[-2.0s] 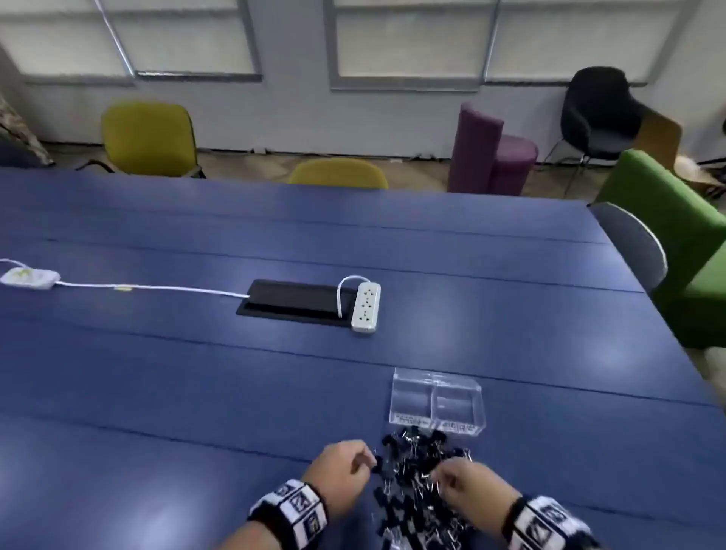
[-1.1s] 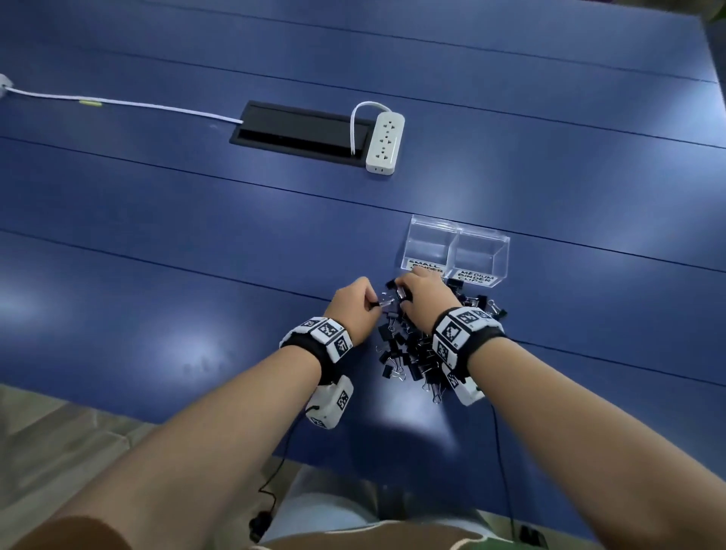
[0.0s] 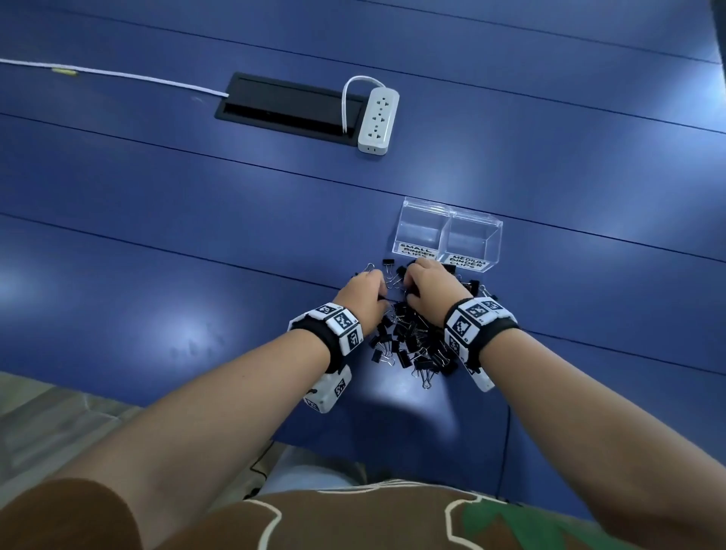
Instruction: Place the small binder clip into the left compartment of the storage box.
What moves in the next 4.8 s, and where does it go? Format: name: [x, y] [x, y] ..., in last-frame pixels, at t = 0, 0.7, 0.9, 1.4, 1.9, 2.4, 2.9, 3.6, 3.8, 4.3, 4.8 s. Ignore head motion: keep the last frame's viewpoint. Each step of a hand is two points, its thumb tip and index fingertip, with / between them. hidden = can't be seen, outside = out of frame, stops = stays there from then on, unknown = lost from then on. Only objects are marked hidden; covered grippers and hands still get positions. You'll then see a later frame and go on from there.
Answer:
small black binder clip: hidden [410, 212] [418, 236] [433, 239] stops
small black binder clip: hidden hidden hidden hidden [439, 223] [415, 231] stops
left hand: [383, 300]/[382, 294] [412, 220]/[417, 220] [413, 227]/[416, 221] [373, 274]/[389, 267] [362, 276]/[369, 276] [370, 278]/[371, 275] [392, 278]/[407, 265] [380, 274]/[389, 271] [377, 276]/[386, 272] [379, 283]/[384, 280] [380, 283]/[384, 282]
right hand: [414, 292]/[408, 285] [433, 264]/[424, 260] [435, 285]/[427, 282] [433, 281]/[433, 274] [446, 223]/[444, 217] [418, 284]/[421, 274] [457, 285]/[446, 274] [403, 299]/[410, 292] [406, 305]/[412, 295] [426, 268]/[430, 274] [424, 273]/[421, 277]

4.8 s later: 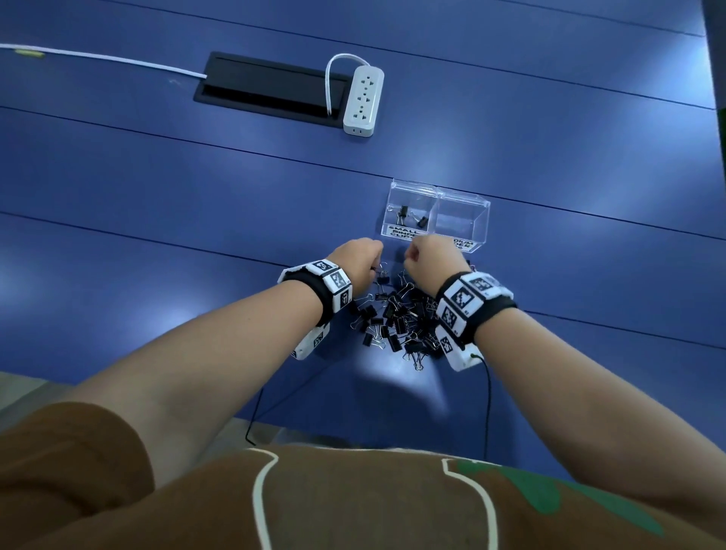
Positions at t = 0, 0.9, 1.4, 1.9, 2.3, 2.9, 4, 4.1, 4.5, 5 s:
left hand: [370, 267]/[374, 266] [394, 257]/[391, 252] [378, 266]/[383, 258] [367, 288]/[376, 284] [367, 289]/[373, 281] [408, 213]/[412, 213] [358, 296]/[361, 289] [364, 300]/[366, 292] [381, 326]/[381, 313] [368, 302]/[374, 294]
right hand: [414, 256]/[410, 260] [436, 199]/[431, 195] [424, 278]/[416, 271] [443, 276]/[429, 269] [424, 283]/[420, 280] [432, 226]/[424, 226] [417, 288]/[409, 277] [417, 283]/[413, 282] [426, 289]/[411, 281] [403, 282]/[398, 270]

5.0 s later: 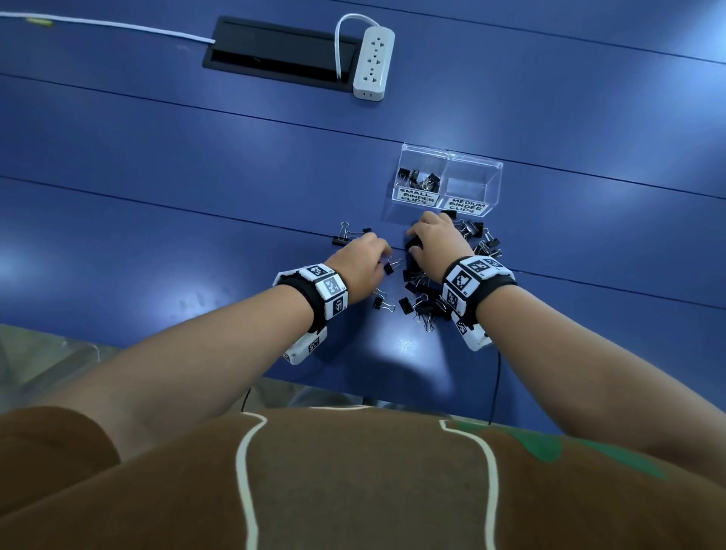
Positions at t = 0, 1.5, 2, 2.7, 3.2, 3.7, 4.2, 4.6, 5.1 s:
small black binder clip: hidden hidden hidden hidden hidden [429, 235] [418, 174] hidden hidden
left hand: [379, 263]/[384, 257] [429, 173]/[425, 153] [369, 281]/[379, 276] [372, 282]/[378, 280] [382, 301]/[377, 290] [370, 280]/[375, 272] [389, 206]/[393, 207] [422, 159]/[429, 159] [374, 259]/[378, 254]
right hand: [414, 244]/[409, 234] [417, 290]/[418, 277] [412, 264]/[412, 257] [433, 308]/[435, 301] [429, 290]/[426, 282] [430, 243]/[440, 243] [426, 176]/[419, 167] [437, 256]/[425, 251] [413, 272]/[418, 263]

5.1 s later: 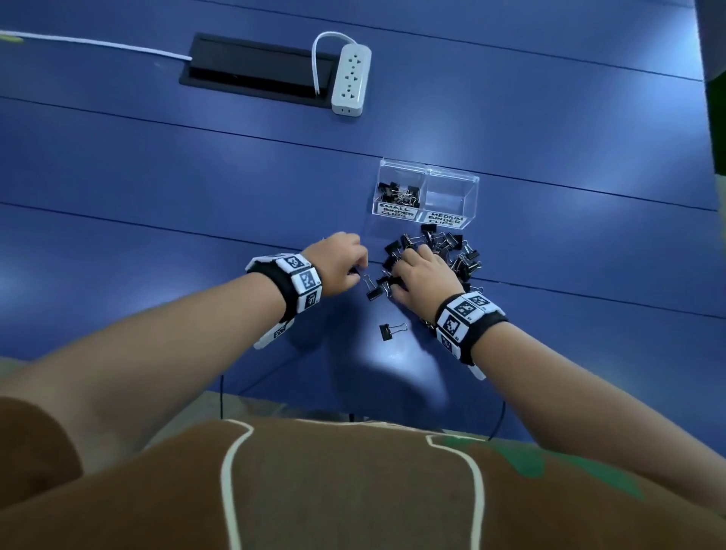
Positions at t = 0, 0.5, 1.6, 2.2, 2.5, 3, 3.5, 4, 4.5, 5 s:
left hand: [355, 274]/[359, 269] [360, 277]/[356, 269] [374, 281]/[371, 278] [395, 175]/[401, 175] [391, 198]/[395, 198] [385, 282]/[385, 272] [357, 265]/[366, 262] [385, 275]/[390, 270] [414, 287]/[416, 276] [392, 261]/[399, 264]
right hand: [394, 286]/[399, 276] [457, 263]/[442, 257] [411, 251]/[422, 249] [437, 227]/[436, 227] [425, 181]/[417, 186] [425, 202]/[410, 195] [409, 274]/[413, 267] [465, 251]/[456, 243] [443, 286]/[434, 272] [434, 281]/[429, 268]

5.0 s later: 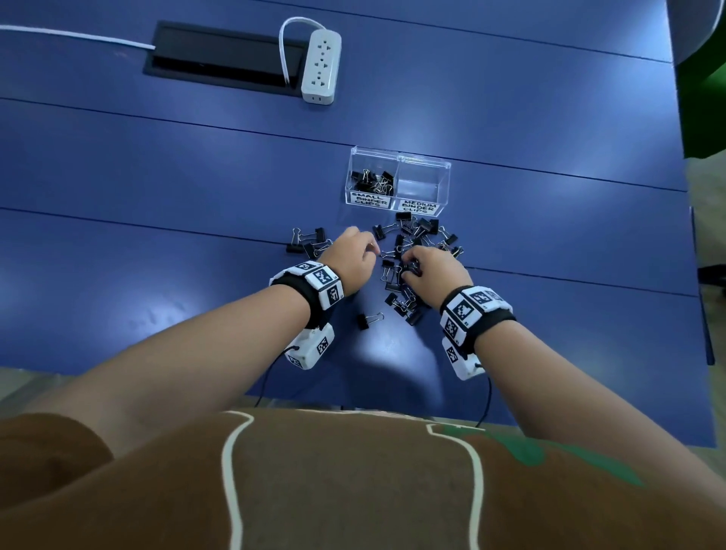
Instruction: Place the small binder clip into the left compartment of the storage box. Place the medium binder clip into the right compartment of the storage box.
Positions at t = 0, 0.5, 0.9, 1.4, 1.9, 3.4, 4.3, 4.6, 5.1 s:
medium black binder clip: [363, 322] [363, 322] [363, 322] [363, 322] [363, 322] [363, 322] [361, 307] hidden hidden
left hand: [366, 250]/[374, 253] [386, 275]/[385, 256] [395, 269]/[393, 255] [359, 232]/[351, 234] [370, 167]/[365, 165] [324, 271]/[334, 271] [362, 313]/[362, 302] [379, 300]/[383, 290] [371, 299]/[375, 295]
right hand: [409, 268]/[404, 256] [414, 273]/[411, 261] [410, 277]/[415, 268] [402, 254]/[396, 247] [395, 236]/[404, 244] [378, 281]/[364, 272] [446, 301]/[434, 302] [433, 315]/[433, 316] [390, 313]/[395, 301]

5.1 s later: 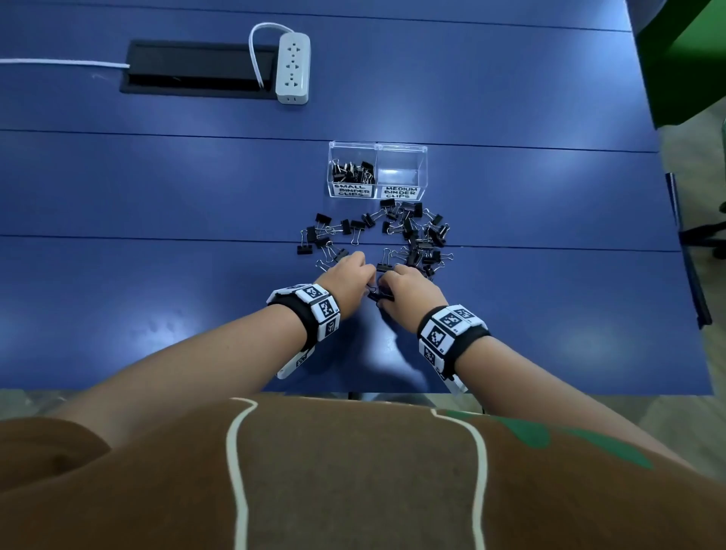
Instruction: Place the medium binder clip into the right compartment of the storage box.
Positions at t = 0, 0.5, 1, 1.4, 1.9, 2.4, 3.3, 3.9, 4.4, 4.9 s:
small black binder clip: hidden [362, 297] [373, 216] [363, 163] hidden hidden hidden hidden hidden hidden
left hand: [364, 286]/[367, 282] [346, 206]/[347, 209] [339, 162]/[345, 159] [365, 243]/[371, 240] [375, 273]/[375, 262] [393, 279]/[385, 277] [377, 250]/[381, 251] [407, 264]/[407, 254] [392, 264]/[399, 256] [343, 214]/[353, 210]
right hand: [382, 297]/[386, 286] [372, 304]/[372, 293] [374, 218]/[376, 215] [383, 166]/[371, 164] [427, 266]/[430, 257] [444, 272]/[442, 271] [440, 281]/[434, 270] [417, 258]/[433, 258] [425, 229]/[430, 238] [363, 172]/[346, 158]

